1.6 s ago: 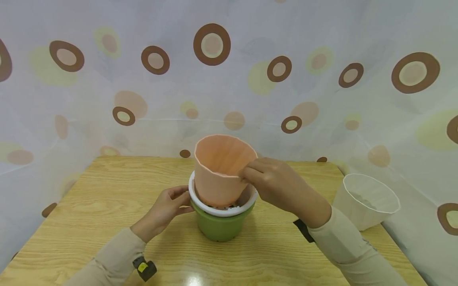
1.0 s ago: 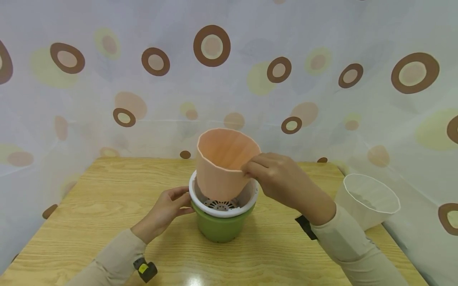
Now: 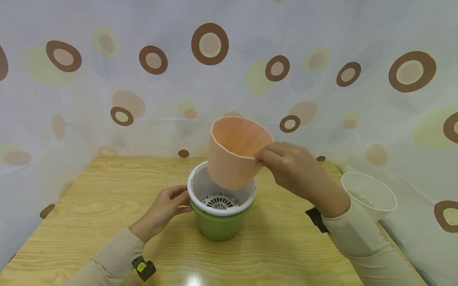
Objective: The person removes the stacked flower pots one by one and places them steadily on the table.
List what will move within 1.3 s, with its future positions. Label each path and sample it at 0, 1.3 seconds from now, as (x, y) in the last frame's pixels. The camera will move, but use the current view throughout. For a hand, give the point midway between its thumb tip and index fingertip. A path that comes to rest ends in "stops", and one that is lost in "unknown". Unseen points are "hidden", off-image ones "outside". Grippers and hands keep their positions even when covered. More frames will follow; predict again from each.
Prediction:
peach plastic flower pot: (238, 153) (275, 148)
right hand: (263, 161) (296, 158)

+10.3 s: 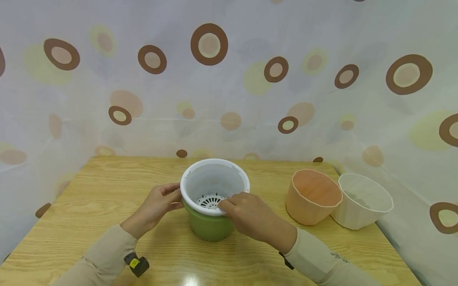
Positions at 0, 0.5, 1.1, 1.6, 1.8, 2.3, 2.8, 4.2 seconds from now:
white round-rimmed flower pot: (215, 195) (214, 194) (215, 186) (216, 183) (217, 180) (218, 176) (219, 172) (223, 164)
right hand: (228, 208) (231, 206) (235, 201) (235, 197) (236, 195) (238, 189) (240, 185) (246, 176)

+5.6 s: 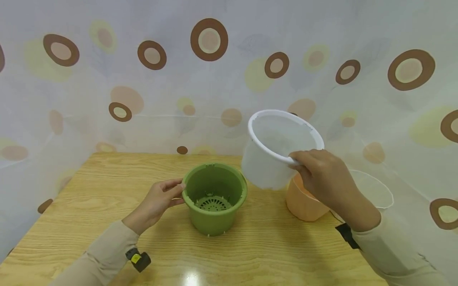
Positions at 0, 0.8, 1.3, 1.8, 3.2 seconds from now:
white round-rimmed flower pot: (279, 149) (273, 167) (269, 178) (265, 184) (265, 189)
right hand: (294, 164) (285, 178) (282, 186) (277, 192) (275, 200)

